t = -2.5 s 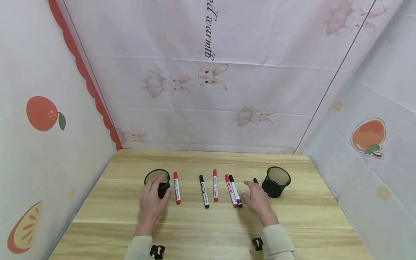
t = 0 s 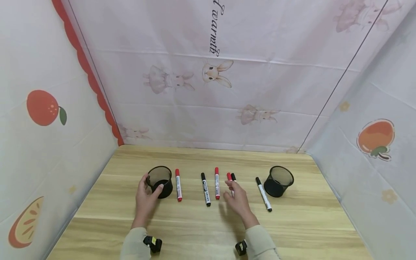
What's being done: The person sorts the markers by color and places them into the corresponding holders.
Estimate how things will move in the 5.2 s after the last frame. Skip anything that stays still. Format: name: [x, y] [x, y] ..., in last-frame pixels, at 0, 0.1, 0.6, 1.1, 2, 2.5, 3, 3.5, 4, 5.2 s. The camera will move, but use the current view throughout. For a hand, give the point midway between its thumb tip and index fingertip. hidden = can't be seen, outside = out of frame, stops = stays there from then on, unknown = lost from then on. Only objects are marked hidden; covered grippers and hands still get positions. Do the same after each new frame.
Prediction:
right hand: [222, 186] [221, 186] [219, 188] [216, 187] [210, 185] [206, 185] [202, 186] [202, 188] [203, 193] [198, 190]

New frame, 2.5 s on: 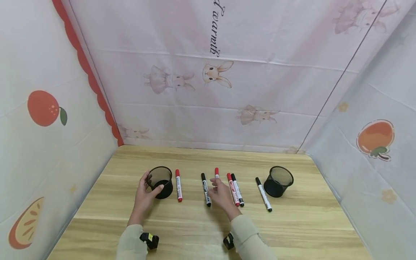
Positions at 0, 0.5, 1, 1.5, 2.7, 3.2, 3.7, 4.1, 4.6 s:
black-capped white marker: [206, 190] [206, 190] [205, 189] [205, 191] [200, 187] [200, 187] [198, 186] stops
right hand: [206, 185] [203, 186] [202, 188] [203, 193] [198, 190] [198, 189] [196, 188] [197, 187] [193, 183]

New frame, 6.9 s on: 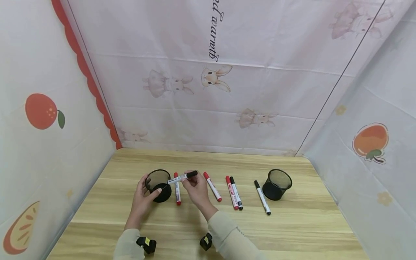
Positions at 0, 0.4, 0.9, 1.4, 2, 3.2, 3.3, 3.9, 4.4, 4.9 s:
black-capped white marker: [182, 178] [176, 179] [174, 179] [172, 180] [167, 181] [160, 185] stops
right hand: [180, 176] [174, 177] [174, 177] [173, 177] [170, 177] [177, 179] [179, 180] [192, 180] [202, 181] [210, 182]

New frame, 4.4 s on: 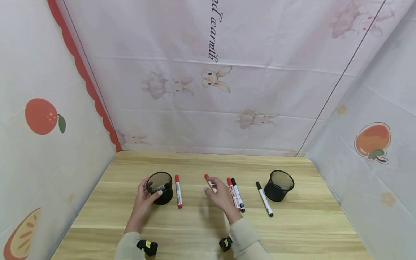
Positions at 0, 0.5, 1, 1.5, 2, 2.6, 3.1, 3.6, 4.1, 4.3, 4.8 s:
right hand: [203, 183] [212, 184] [219, 188] [226, 189] [232, 190] [234, 190] [231, 191] [233, 191] [232, 188] stops

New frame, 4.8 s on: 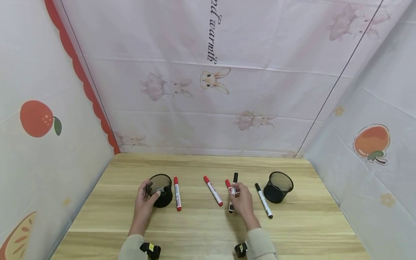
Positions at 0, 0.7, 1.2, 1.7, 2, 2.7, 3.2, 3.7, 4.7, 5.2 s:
black-capped white marker: [233, 193] [221, 194] [216, 192] [210, 190] [206, 189] [200, 185] [197, 183] [193, 180] [184, 179] [178, 180]
right hand: [229, 191] [220, 194] [215, 190] [208, 189] [204, 188] [200, 184] [197, 183] [194, 180] [185, 178] [179, 180]

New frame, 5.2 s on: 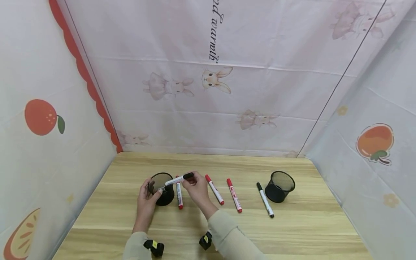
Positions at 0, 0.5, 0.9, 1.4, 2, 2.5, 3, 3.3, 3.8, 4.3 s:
black-capped white marker: [179, 179] [176, 180] [174, 181] [164, 189] stops
right hand: [180, 179] [176, 180] [175, 179] [173, 181] [175, 184] [184, 187] [198, 191] [205, 193] [219, 194] [228, 196]

